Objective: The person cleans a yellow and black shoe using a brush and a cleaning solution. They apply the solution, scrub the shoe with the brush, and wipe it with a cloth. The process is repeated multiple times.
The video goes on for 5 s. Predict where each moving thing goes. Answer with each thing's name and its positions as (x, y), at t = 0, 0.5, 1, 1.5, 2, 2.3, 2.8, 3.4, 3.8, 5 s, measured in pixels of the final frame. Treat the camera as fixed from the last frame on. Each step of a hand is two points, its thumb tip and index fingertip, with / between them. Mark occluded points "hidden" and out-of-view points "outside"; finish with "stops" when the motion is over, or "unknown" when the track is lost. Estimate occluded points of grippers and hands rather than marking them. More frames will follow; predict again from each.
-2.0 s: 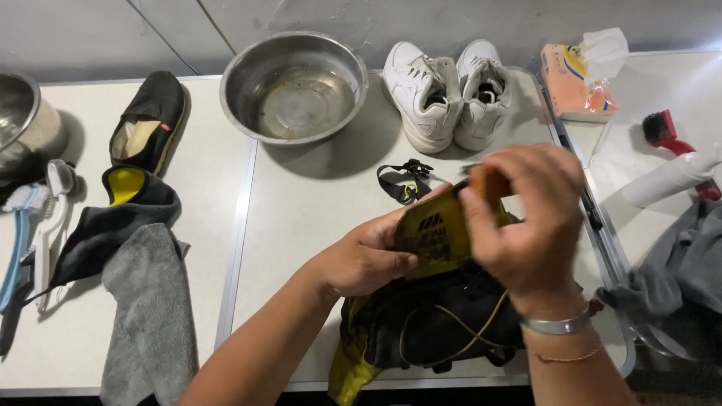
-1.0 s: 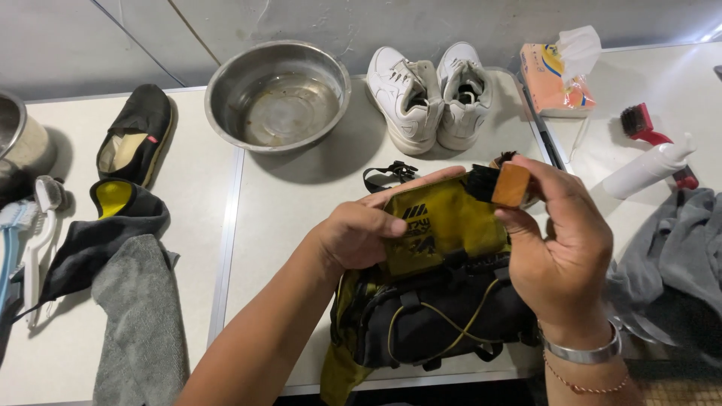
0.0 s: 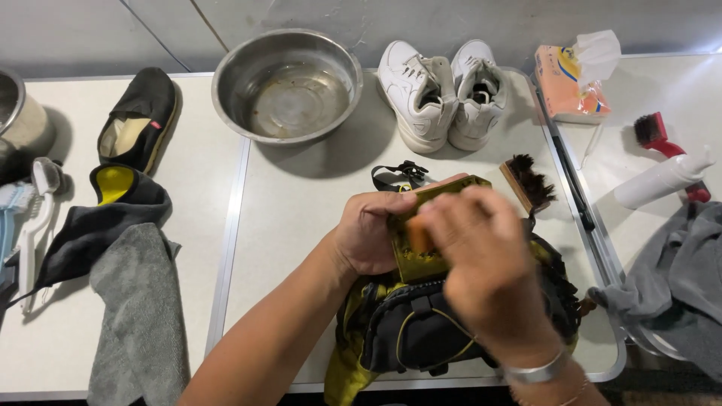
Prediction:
yellow and black waist bag: (434, 293) (441, 293) (421, 297) (420, 299) (442, 294) (442, 294) (437, 295) (449, 294) (451, 296) (447, 300)
orange wooden brush with black bristles: (421, 232) (449, 197) (394, 236) (395, 259) (448, 231) (444, 233) (416, 246) (466, 206) stops
left hand: (415, 201)/(463, 193) (403, 181)/(461, 209) (361, 160)/(445, 200) (362, 160)/(452, 193) (408, 219)/(460, 198) (406, 215)/(459, 186) (407, 212)/(460, 193) (395, 236)/(459, 195) (407, 259)/(460, 195) (417, 277)/(449, 210)
right hand: (482, 244)/(421, 215) (491, 188)/(465, 172) (445, 243)/(400, 214) (446, 266)/(396, 237) (472, 218)/(459, 211) (501, 219)/(458, 211) (475, 246)/(421, 226) (493, 210)/(456, 196) (498, 198)/(475, 176) (507, 195)/(477, 171)

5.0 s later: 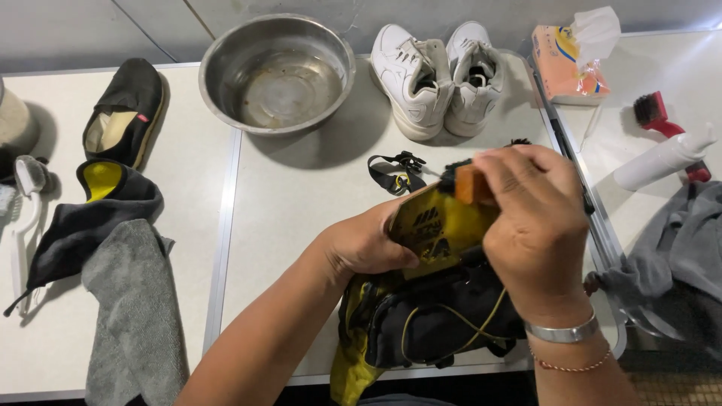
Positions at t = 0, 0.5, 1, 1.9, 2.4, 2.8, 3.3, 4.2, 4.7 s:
yellow and black waist bag: (449, 286) (461, 277) (461, 277) (452, 283) (469, 279) (462, 278) (462, 283) (456, 275) (449, 278)
orange wooden brush with black bristles: (468, 184) (645, 141) (631, 193) (470, 209) (625, 224) (576, 225) (556, 217) stops
white foam pump bottle: (661, 160) (661, 160) (661, 160) (661, 160) (661, 160) (661, 160) (661, 160) (594, 223) (493, 209)
left hand: (418, 264)/(449, 195) (413, 254)/(456, 191) (402, 245)/(450, 207) (399, 241)/(439, 221) (399, 238)/(446, 218) (397, 238)/(449, 217) (399, 239)/(452, 215) (398, 233)/(453, 207) (393, 234)/(453, 210)
right hand: (511, 177)/(480, 153) (624, 158)/(660, 118) (592, 215)/(635, 169) (497, 190)/(456, 187) (605, 229)/(634, 203) (563, 247)/(575, 225) (676, 185)/outside (584, 235)/(598, 142) (485, 227)/(464, 167)

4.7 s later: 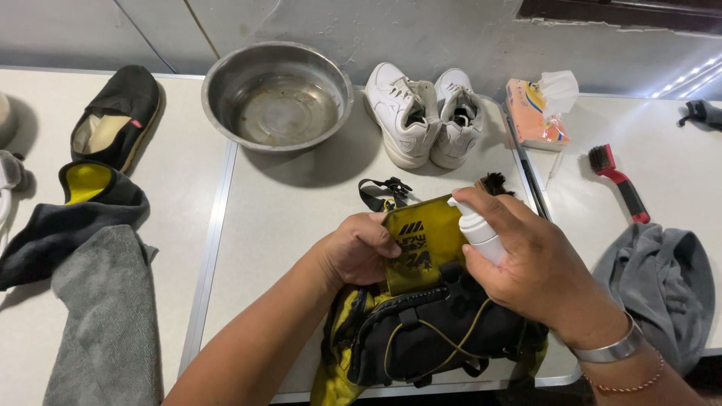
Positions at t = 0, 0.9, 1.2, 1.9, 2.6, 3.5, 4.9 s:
orange wooden brush with black bristles: (530, 245) (530, 245) (530, 245) (539, 245) (602, 250) (500, 210) (495, 202)
white foam pump bottle: (482, 233) (590, 216) (633, 210) (636, 217) stops
right hand: (471, 250)/(457, 195) (565, 212)/(622, 140) (610, 210)/(660, 181) (529, 280)/(543, 239) (593, 253)/(631, 231) (504, 220)/(500, 197) (499, 209)/(479, 187)

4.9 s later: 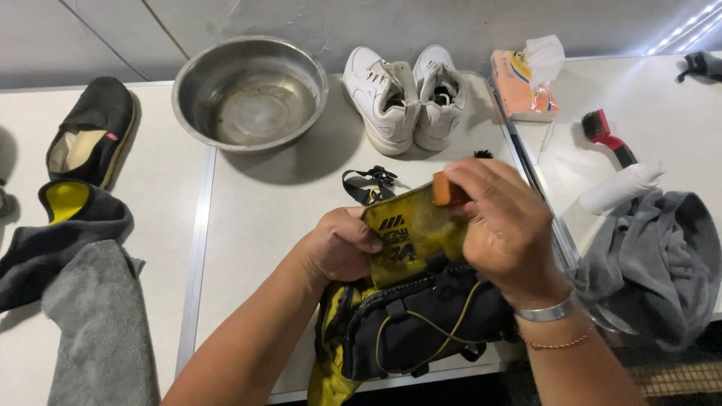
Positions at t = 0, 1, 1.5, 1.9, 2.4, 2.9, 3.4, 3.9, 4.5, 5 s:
yellow and black waist bag: (431, 288) (437, 288) (435, 290) (432, 290) (429, 294) (437, 290) (435, 293) (401, 309) (382, 313) (433, 294)
orange wooden brush with black bristles: (449, 189) (659, 187) (511, 219) (484, 197) (416, 253) (478, 229) (454, 241) (422, 237) (376, 251) (486, 226)
left hand: (371, 247)/(423, 229) (376, 249)/(422, 229) (373, 249)/(418, 231) (374, 249)/(420, 232) (372, 248)/(419, 230) (373, 247)/(420, 225) (370, 249)/(420, 226) (379, 268)/(420, 239) (389, 279)/(417, 236) (389, 273)/(424, 237)
right hand: (476, 193)/(450, 171) (683, 196)/(707, 156) (490, 232)/(514, 190) (472, 204)/(496, 168) (448, 252)/(407, 232) (504, 223)/(469, 211) (486, 249)/(433, 221) (428, 277)/(378, 244) (410, 283)/(360, 247) (520, 224)/(488, 202)

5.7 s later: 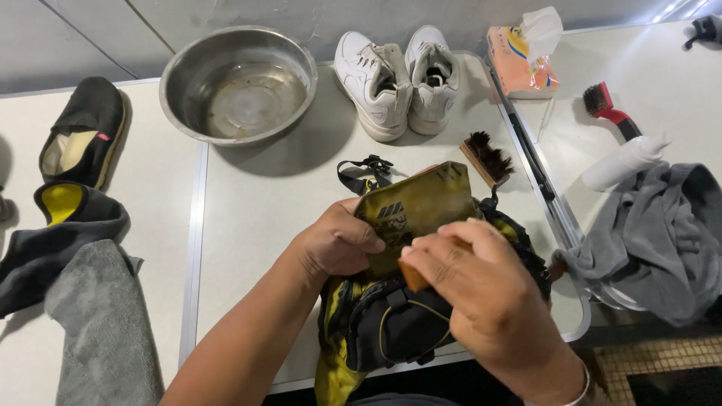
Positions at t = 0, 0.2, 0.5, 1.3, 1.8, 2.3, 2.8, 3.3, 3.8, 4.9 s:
yellow and black waist bag: (423, 291) (431, 277) (430, 278) (431, 275) (432, 277) (430, 276) (436, 273) (435, 276) (431, 269) (423, 278)
orange wooden brush with black bristles: (420, 268) (451, 234) (450, 233) (485, 221) (468, 193) (423, 202) (533, 206) (523, 207) stops
crumpled grey cloth: (651, 239) (651, 239) (651, 239) (651, 239) (651, 239) (651, 239) (651, 239) (652, 229) (613, 263) (490, 233)
left hand: (377, 248)/(399, 229) (379, 247)/(411, 221) (379, 246)/(410, 221) (377, 244)/(411, 214) (378, 247)/(413, 221) (378, 253)/(406, 226) (385, 262)/(414, 216) (381, 249)/(418, 217) (377, 243)/(417, 210) (370, 240)/(421, 219)
right hand: (470, 265)/(410, 249) (501, 228)/(451, 211) (491, 228)/(452, 214) (517, 238)/(474, 210) (481, 202)/(446, 195) (478, 215)/(430, 181) (536, 212)/(539, 195) (642, 240)/outside (643, 300)/(678, 225) (513, 229)/(535, 224)

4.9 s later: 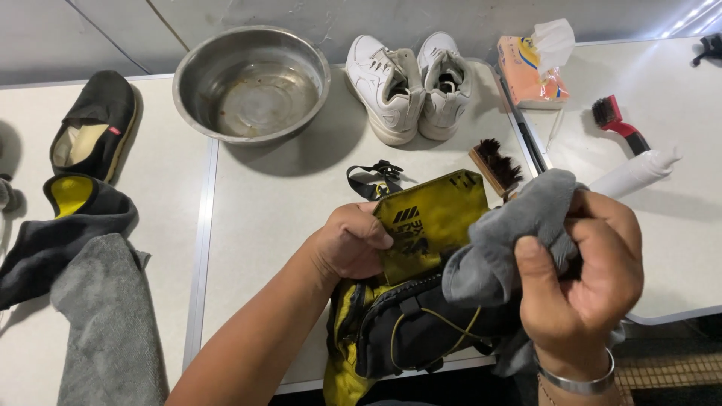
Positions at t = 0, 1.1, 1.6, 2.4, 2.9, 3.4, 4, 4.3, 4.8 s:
yellow and black waist bag: (434, 284) (418, 294) (446, 282) (446, 282) (439, 280) (436, 283) (447, 283) (445, 280) (449, 278)
crumpled grey cloth: (519, 242) (473, 253) (599, 227) (553, 205) (474, 181) (439, 207) (490, 195) (562, 208) hidden
left hand: (383, 244)/(434, 225) (382, 240)/(430, 226) (385, 233)/(435, 209) (384, 239)/(440, 219) (381, 236)/(437, 214) (383, 234)/(433, 213) (378, 237)/(434, 220) (382, 236)/(443, 213) (387, 233)/(442, 214)
right hand: (531, 239)/(552, 234) (481, 277)/(458, 237) (613, 218)/(650, 160) (580, 235)/(566, 178) (507, 207)/(468, 171) (483, 227)/(440, 213) (513, 207)/(473, 171) (580, 207)/(580, 164) unknown

